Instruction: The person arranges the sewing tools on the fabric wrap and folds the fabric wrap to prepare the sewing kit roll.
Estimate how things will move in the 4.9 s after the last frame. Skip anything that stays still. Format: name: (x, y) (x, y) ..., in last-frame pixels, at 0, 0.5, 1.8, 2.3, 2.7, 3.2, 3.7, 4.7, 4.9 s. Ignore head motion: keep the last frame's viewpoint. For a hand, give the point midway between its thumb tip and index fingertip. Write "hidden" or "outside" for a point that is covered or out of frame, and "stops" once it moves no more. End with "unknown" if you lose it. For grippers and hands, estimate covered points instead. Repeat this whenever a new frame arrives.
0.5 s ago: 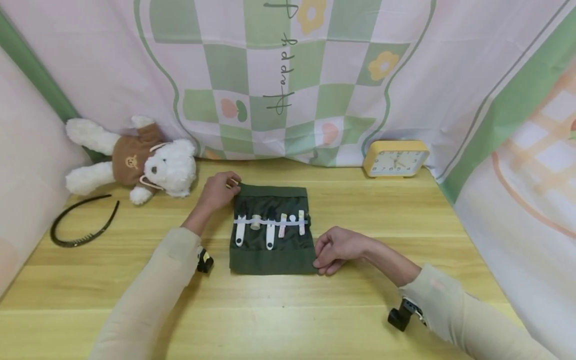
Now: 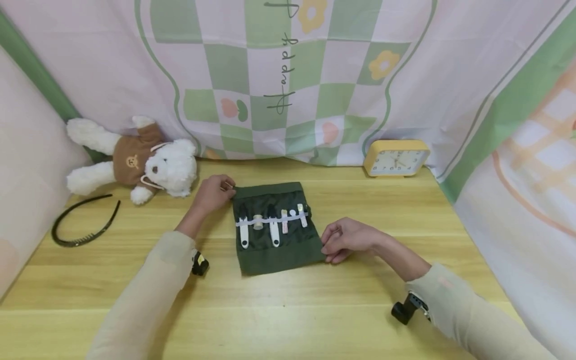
dark green fabric sewing kit wrap: (275, 228) (278, 224) (273, 212) (271, 210) stops
left hand: (247, 187) (241, 195) (238, 208) (239, 207) (242, 210) (245, 215) (246, 216) stops
right hand: (336, 248) (343, 230) (337, 197) (333, 189) (330, 186) (328, 182) (323, 181) (330, 185) (330, 194)

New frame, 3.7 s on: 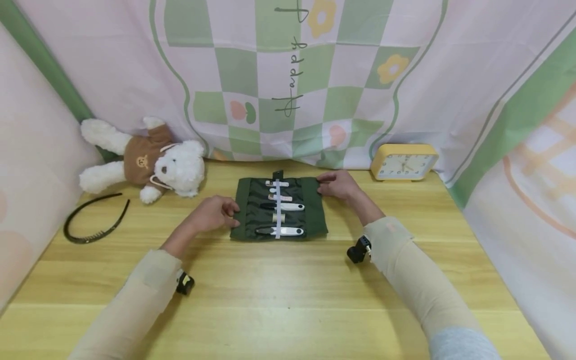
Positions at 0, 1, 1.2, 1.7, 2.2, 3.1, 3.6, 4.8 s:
left hand: (252, 217) (254, 213) (255, 215) (260, 223) (260, 237) (255, 237) (253, 220) (258, 215)
right hand: (330, 184) (337, 188) (336, 196) (328, 217) (323, 234) (327, 231) (330, 217) (327, 214)

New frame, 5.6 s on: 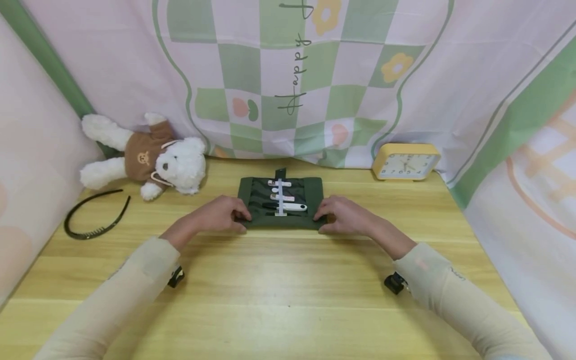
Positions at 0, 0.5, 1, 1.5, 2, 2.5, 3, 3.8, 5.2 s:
left hand: (261, 226) (261, 220) (261, 212) (261, 214) (259, 217) (259, 221) (258, 212) (259, 204) (283, 207)
right hand: (328, 227) (330, 221) (331, 215) (331, 215) (328, 223) (329, 223) (331, 217) (329, 206) (301, 185)

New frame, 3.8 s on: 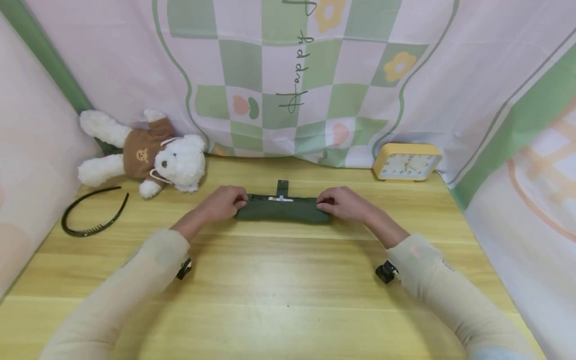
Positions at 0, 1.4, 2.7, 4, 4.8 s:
left hand: (259, 203) (283, 207) (282, 205) (281, 206) (288, 203)
right hand: (329, 205) (301, 184) (296, 185) (295, 199) (295, 209)

